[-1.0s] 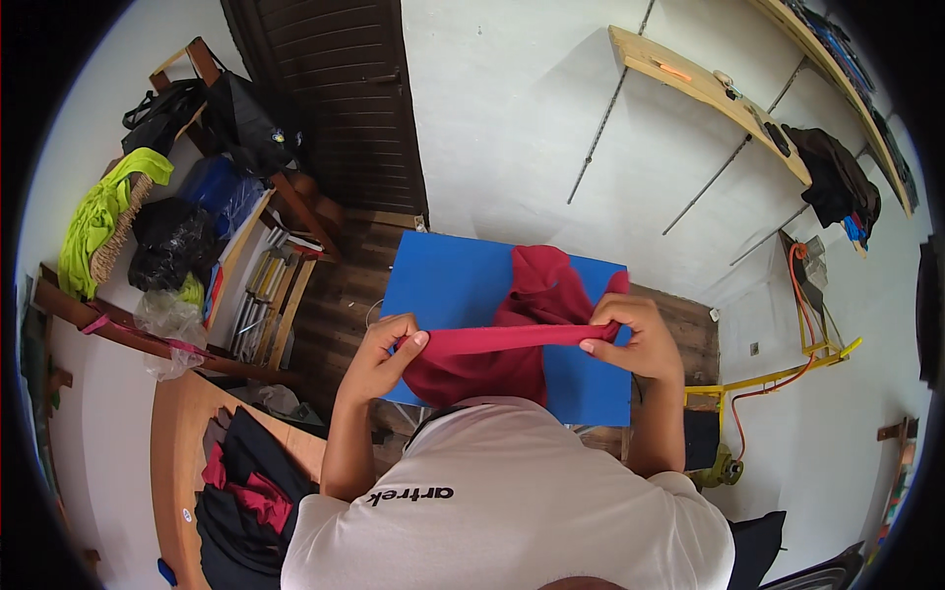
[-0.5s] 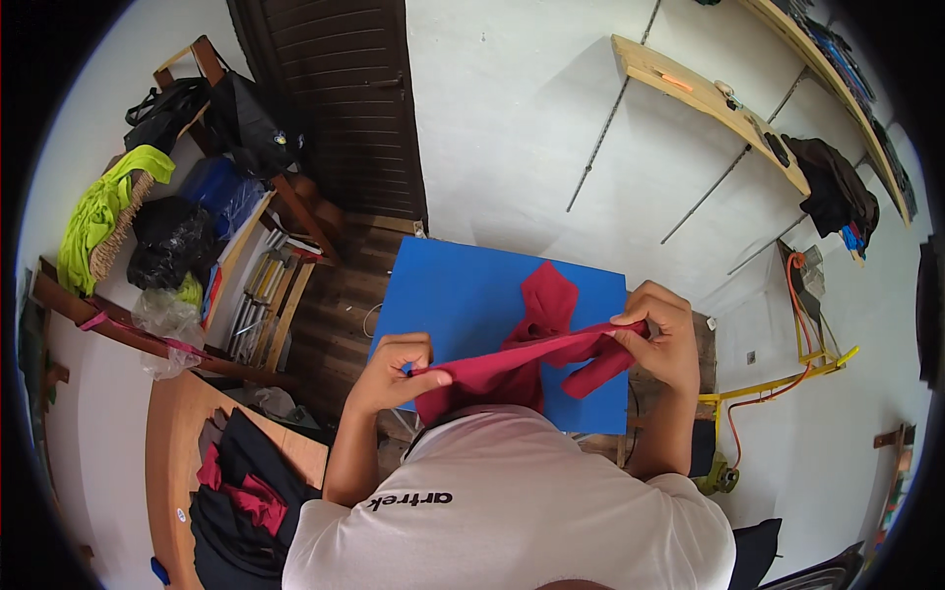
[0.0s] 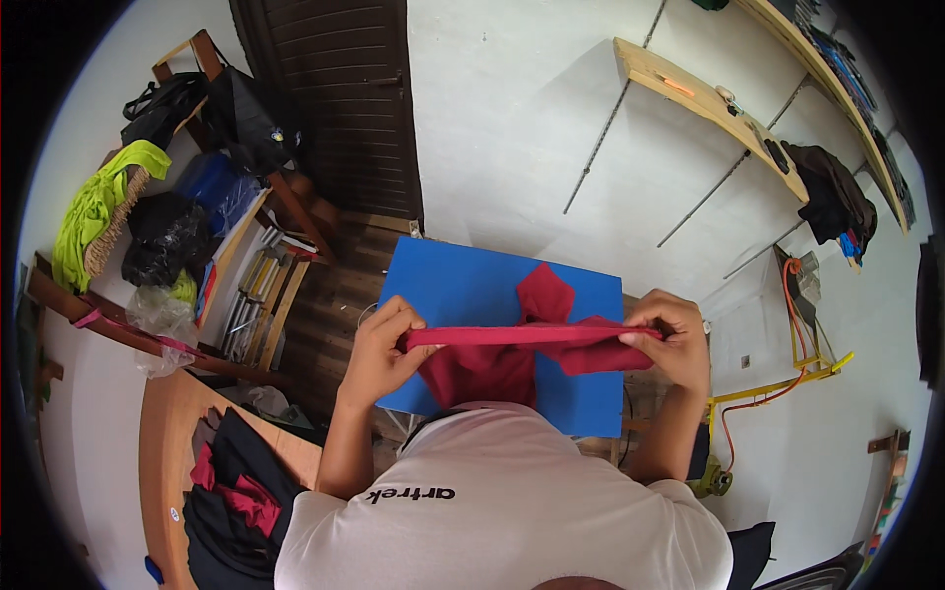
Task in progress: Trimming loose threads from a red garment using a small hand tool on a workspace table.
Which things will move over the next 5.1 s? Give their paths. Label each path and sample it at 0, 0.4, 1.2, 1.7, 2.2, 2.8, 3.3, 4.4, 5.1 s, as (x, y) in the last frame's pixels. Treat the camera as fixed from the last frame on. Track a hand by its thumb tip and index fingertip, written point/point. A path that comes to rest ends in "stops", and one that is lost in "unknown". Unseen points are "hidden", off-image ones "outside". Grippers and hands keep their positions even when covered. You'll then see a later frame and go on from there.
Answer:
red garment: (520, 342) (529, 355) (509, 353) (499, 345) (497, 339) (487, 331) (492, 320) (581, 313) (542, 325)
left hand: (435, 345)/(419, 337) (449, 360)/(434, 360) (422, 338)/(406, 349) (384, 340)/(372, 354) (372, 333)/(358, 346) (355, 324)/(349, 341) (361, 305)/(363, 318) (448, 305)/(436, 294) (374, 335)/(401, 332)
right hand: (632, 332)/(637, 327) (699, 305)/(694, 320) (703, 297)/(701, 311) (688, 281)/(687, 296) (696, 275)/(688, 281) (697, 262)/(690, 260) (685, 261)/(680, 263) (727, 287)/(728, 272) (668, 323)/(638, 297)

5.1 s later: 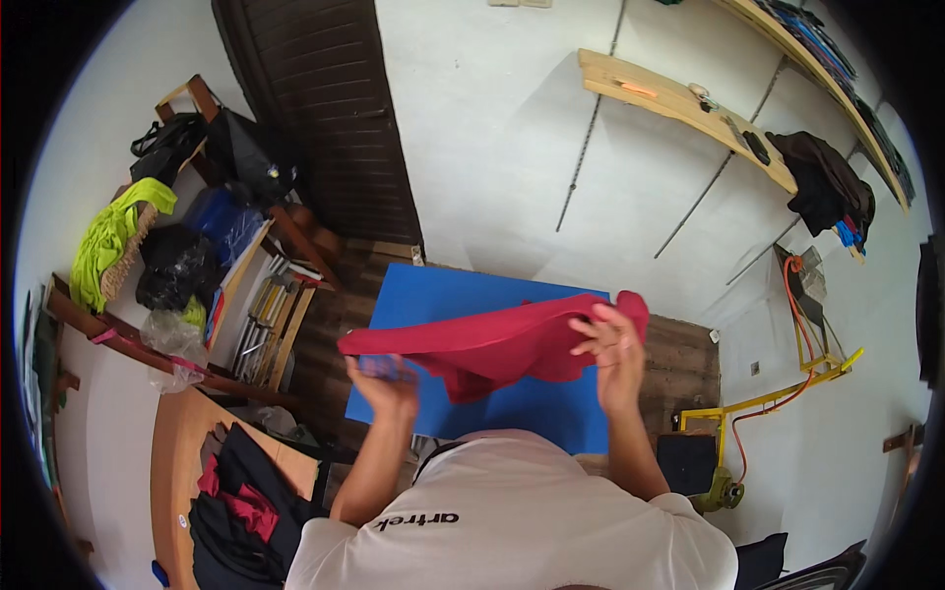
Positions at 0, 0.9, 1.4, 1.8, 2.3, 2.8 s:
red garment: (502, 342) (491, 356) (498, 348) (492, 350) (514, 349) (595, 384)
left hand: (353, 355)/(380, 352) (447, 330)/(449, 343) (406, 320)/(411, 332) (385, 314)/(394, 324) (378, 328)/(381, 331) (492, 412)/(501, 387)
right hand: (626, 335)/(597, 310) (565, 402)/(532, 345) (636, 405)/(585, 338) (656, 404)/(602, 337) (662, 340)/(674, 334) (726, 301)/(726, 304)

